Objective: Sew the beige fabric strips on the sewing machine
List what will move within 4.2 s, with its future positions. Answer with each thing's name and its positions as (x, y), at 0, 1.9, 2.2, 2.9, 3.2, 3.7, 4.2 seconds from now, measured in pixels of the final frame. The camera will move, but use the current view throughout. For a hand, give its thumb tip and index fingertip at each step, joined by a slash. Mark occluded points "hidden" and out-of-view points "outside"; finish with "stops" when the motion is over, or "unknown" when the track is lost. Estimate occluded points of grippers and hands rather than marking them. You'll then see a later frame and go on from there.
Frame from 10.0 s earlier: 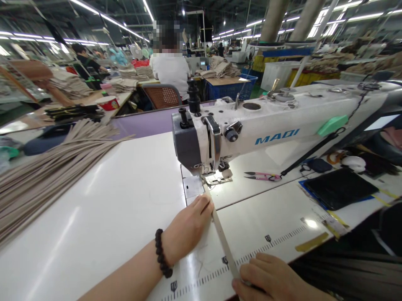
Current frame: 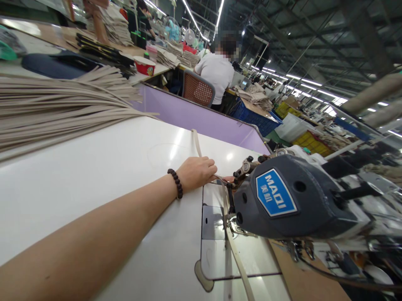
beige fabric strip: (227, 224) (226, 221) (226, 219) (228, 229) (228, 234) (230, 237) (232, 241)
left hand: (218, 176)/(209, 175) (211, 167)/(209, 172) (215, 165)/(215, 168) (215, 171)/(223, 173) (212, 186)/(214, 186) (214, 189)/(220, 182) (205, 191)/(218, 187)

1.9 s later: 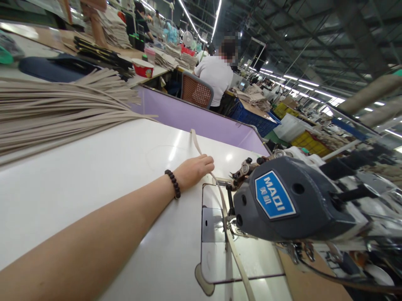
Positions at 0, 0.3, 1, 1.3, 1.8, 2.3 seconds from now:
beige fabric strip: (226, 222) (226, 221) (228, 231) (228, 236) (230, 239) (232, 243)
left hand: (211, 169)/(208, 174) (214, 167)/(215, 169) (215, 172)/(222, 174) (212, 187)/(214, 187) (214, 191)/(219, 183) (204, 193)/(217, 189)

